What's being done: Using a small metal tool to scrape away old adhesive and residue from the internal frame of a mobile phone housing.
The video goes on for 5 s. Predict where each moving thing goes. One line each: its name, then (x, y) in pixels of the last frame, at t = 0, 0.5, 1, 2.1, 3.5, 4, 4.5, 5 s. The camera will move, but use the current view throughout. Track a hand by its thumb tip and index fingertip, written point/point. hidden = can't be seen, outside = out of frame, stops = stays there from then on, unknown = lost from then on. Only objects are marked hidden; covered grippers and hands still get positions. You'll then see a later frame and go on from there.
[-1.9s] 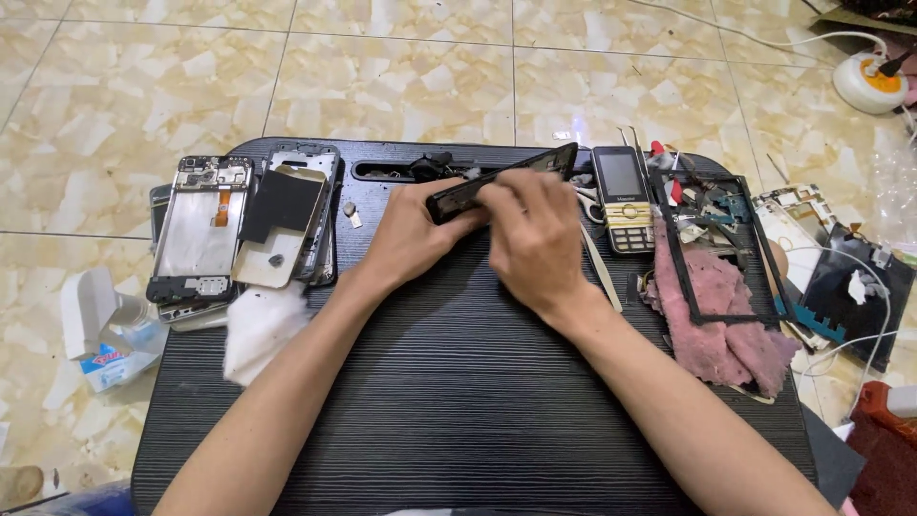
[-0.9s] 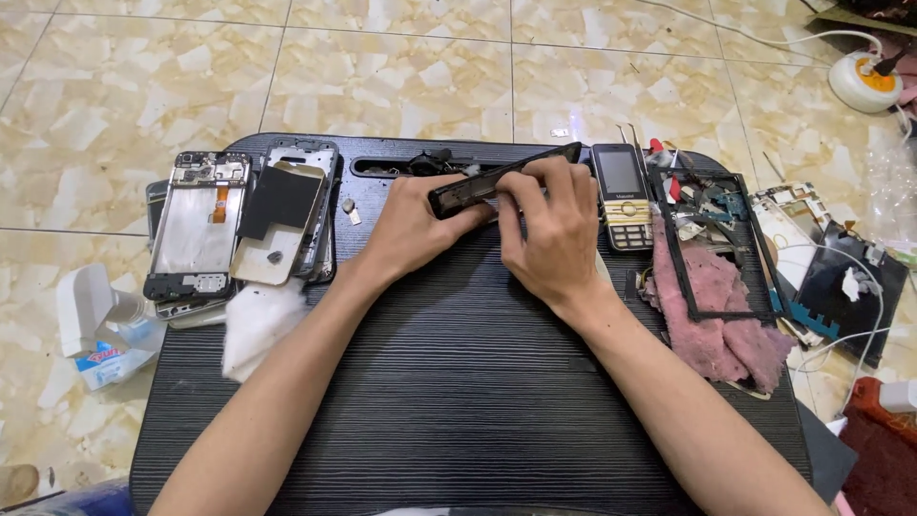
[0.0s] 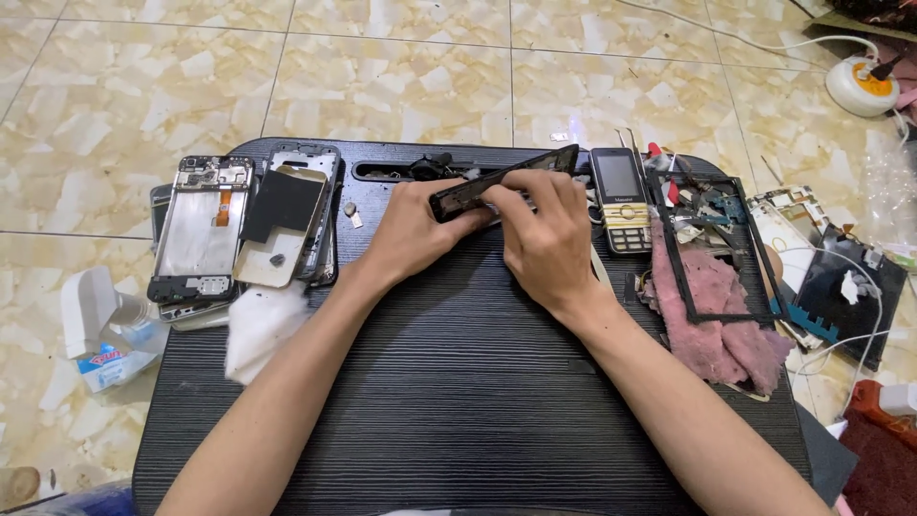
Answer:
black phone housing frame: (502, 179) (501, 179) (502, 183) (504, 179) (498, 181) (491, 174) (467, 151) (459, 143)
left hand: (491, 215)/(467, 230) (488, 212)/(464, 229) (490, 219)/(462, 234) (490, 213)/(464, 228) (476, 207)/(480, 216) (473, 197)/(469, 206) (458, 172)/(453, 188) (453, 169)/(449, 185)
right hand: (501, 194)/(483, 192) (495, 191)/(481, 192) (516, 193)/(502, 198) (500, 191)/(481, 191) (529, 178)/(509, 181) (548, 175)/(534, 171) (548, 180)/(539, 176) (514, 180)/(512, 174)

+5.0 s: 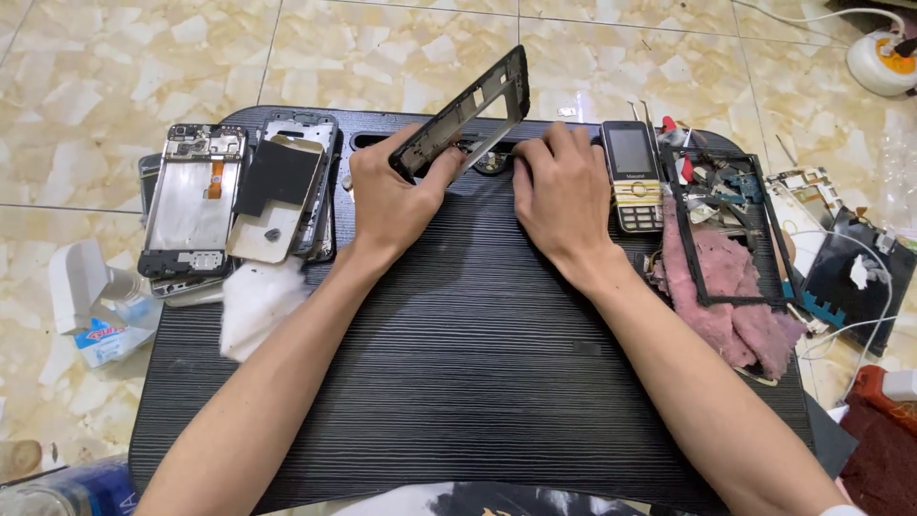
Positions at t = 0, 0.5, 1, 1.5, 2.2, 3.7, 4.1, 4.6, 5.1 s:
black phone housing frame: (464, 119) (490, 152) (497, 158) (499, 156) (497, 157) (499, 170) (502, 176) (476, 204) (473, 195)
left hand: (458, 147)/(453, 164) (476, 172)/(466, 188) (474, 183)/(473, 191) (476, 179)/(478, 186) (473, 183)/(476, 186) (480, 199)/(492, 157) (485, 187)/(517, 164) (482, 195)/(499, 179) (478, 206)/(506, 165)
right hand: (520, 160)/(518, 155) (525, 147)/(514, 141) (533, 152)/(521, 152) (534, 156)/(523, 153) (522, 160)/(515, 154) (530, 169)/(520, 166) (530, 173)/(520, 169) (511, 191)/(500, 188) (497, 188)/(491, 190)

